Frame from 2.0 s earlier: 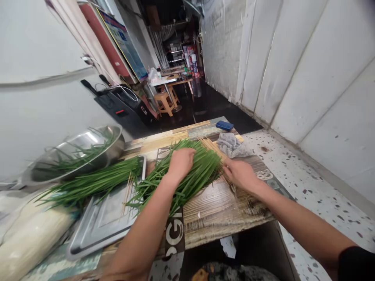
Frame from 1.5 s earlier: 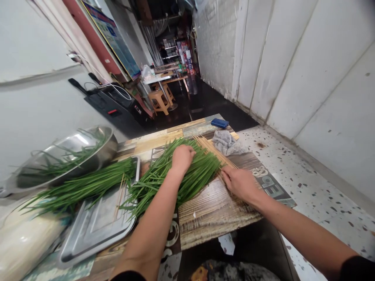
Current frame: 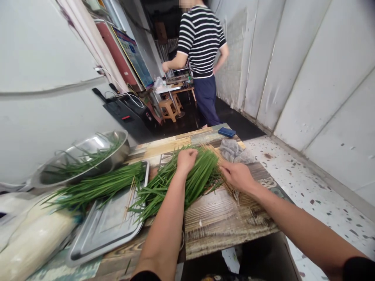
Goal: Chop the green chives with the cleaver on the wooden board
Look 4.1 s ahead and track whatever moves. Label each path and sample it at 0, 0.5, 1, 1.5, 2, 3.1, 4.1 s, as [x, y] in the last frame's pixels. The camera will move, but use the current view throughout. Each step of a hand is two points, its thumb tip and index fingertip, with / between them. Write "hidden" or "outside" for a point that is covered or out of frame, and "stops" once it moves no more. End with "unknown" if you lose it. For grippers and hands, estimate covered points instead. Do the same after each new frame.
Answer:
left hand: [196, 153]/[198, 152] [199, 152]/[201, 152] [200, 153]/[202, 152] [200, 155]/[204, 155] [199, 161]/[202, 159] [196, 155]/[197, 155] [199, 153]/[200, 154]

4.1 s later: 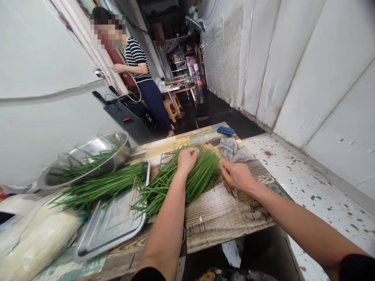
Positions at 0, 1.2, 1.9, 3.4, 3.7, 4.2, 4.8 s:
left hand: [198, 151]/[199, 152] [199, 152]/[202, 152] [202, 158]/[206, 155] [202, 150]/[204, 149] stops

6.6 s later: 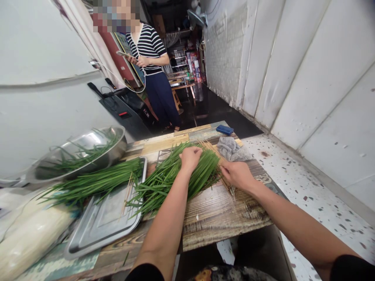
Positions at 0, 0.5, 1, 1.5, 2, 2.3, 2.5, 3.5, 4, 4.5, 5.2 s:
left hand: [201, 151]/[202, 151] [204, 152]/[206, 153] [199, 158]/[199, 159] [201, 153]/[202, 154] [202, 151]/[203, 151] [202, 151]/[203, 151] [203, 151]/[204, 151] [205, 151]/[204, 150] [202, 149]/[203, 149] [187, 143]/[189, 144] [195, 156]/[195, 157]

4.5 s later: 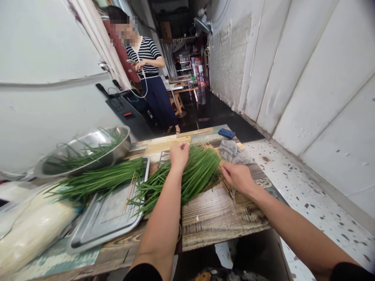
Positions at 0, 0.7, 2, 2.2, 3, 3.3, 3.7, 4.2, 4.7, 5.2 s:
left hand: [190, 144]/[192, 146] [197, 158]/[197, 158] [200, 152]/[201, 153] [199, 152]/[201, 153] [199, 150]/[201, 151] stops

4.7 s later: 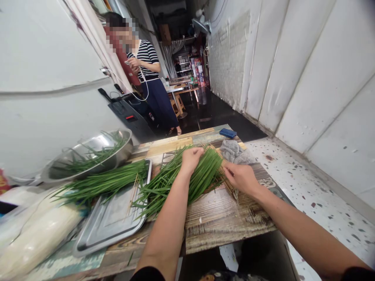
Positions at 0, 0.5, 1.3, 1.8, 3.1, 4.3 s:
left hand: [203, 150]/[205, 151] [203, 151]/[205, 151] [203, 151]/[205, 151] [204, 152]/[206, 151] [212, 153]/[213, 159] [207, 160]/[207, 160]
right hand: [225, 169]/[227, 173] [225, 168]/[227, 172] [225, 169]/[227, 173] [225, 169]/[227, 173] [225, 166]/[220, 167] [233, 171]/[234, 175]

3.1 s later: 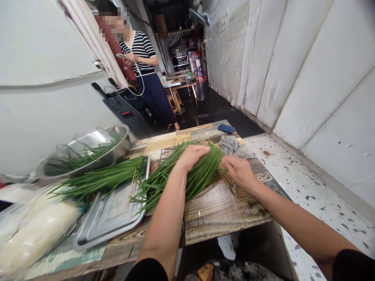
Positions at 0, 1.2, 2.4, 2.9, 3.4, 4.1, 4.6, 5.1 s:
left hand: [211, 148]/[211, 153] [205, 156]/[205, 156] [206, 146]/[208, 147] [196, 146]/[200, 145] [194, 152]/[193, 154] [198, 151]/[202, 148] [205, 149]/[208, 150] [203, 145]/[205, 145]
right hand: [224, 160]/[219, 161] [231, 166]/[232, 170] [228, 162]/[228, 167] stops

